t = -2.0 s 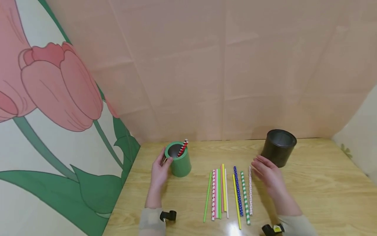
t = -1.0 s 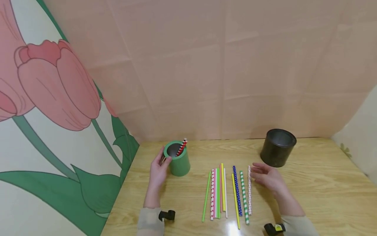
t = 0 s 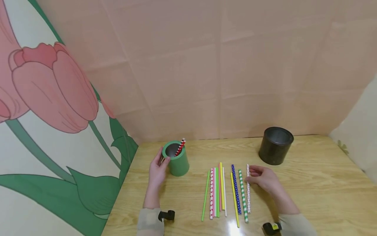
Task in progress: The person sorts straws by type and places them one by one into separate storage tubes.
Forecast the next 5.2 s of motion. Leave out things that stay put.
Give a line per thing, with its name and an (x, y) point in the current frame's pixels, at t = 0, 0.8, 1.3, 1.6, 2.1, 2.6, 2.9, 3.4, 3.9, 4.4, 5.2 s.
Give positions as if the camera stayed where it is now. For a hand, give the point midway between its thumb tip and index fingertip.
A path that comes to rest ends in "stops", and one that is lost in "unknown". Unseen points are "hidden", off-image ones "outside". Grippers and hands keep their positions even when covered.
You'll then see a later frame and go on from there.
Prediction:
white straw with small pink pattern: (248, 188) (250, 188) (251, 187) (254, 187) (255, 183) (255, 180) (254, 179) (253, 177) (247, 173) (238, 164) (216, 147)
right hand: (255, 173) (256, 174) (257, 173) (257, 173) (260, 170) (262, 168) (263, 167) (262, 164) (256, 158) (249, 150) (232, 137)

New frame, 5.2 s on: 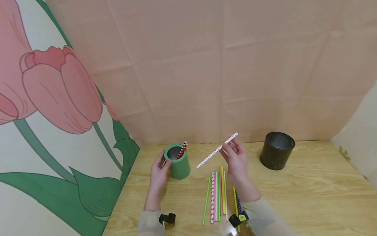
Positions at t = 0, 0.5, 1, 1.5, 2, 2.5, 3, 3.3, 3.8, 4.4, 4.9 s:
white straw with small pink pattern: (217, 150) (211, 147) (205, 144) (199, 144) (194, 145) (189, 146) (186, 149) (185, 150) (182, 153) stops
right hand: (233, 141) (227, 140) (221, 138) (215, 138) (208, 138) (201, 139) (197, 142) (196, 143) (198, 142) (200, 141) (207, 141)

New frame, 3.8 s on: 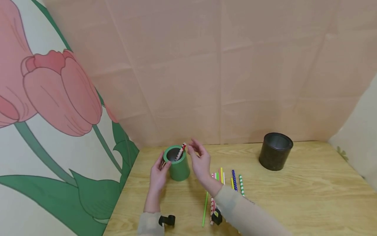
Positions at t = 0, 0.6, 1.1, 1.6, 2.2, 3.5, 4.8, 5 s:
right hand: (197, 143) (199, 142) (206, 143) (223, 146) (249, 156) (252, 171) (249, 182) (249, 182)

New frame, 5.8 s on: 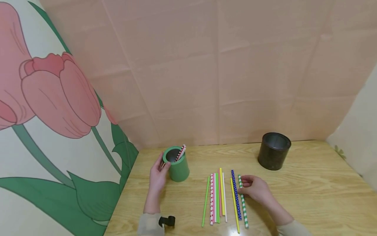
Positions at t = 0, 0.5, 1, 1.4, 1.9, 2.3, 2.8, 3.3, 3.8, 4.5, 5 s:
green and white striped straw: (243, 201) (243, 201) (246, 199) (249, 196) (247, 190) (247, 188) (240, 180) (224, 166) (215, 153) (199, 148) (195, 148)
right hand: (247, 184) (248, 185) (250, 183) (250, 182) (254, 176) (254, 174) (248, 166) (237, 154) (230, 146) (214, 143) (208, 142)

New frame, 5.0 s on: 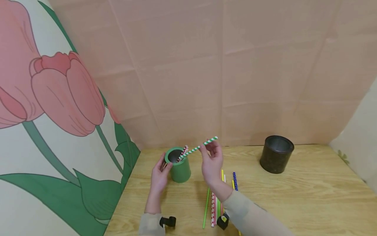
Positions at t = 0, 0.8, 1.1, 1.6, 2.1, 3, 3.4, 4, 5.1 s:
green and white striped straw: (197, 148) (188, 151) (188, 151) (188, 152) (186, 153) (180, 157) stops
right hand: (211, 143) (200, 145) (200, 146) (199, 146) (197, 147) (196, 149) (197, 149) (211, 150) (245, 174)

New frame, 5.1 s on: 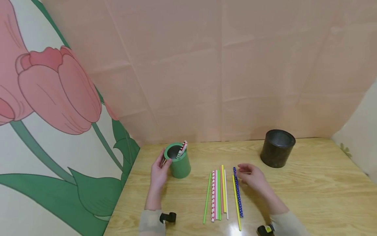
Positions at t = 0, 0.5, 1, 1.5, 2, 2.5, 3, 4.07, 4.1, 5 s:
blue straw with white dots: (238, 192) (238, 192) (238, 192) (239, 189) (241, 190) (242, 192) (245, 192) (247, 182) (246, 181) (245, 177)
right hand: (245, 170) (246, 178) (244, 179) (244, 181) (244, 181) (245, 182) (248, 181) (256, 171) (256, 171) (257, 165)

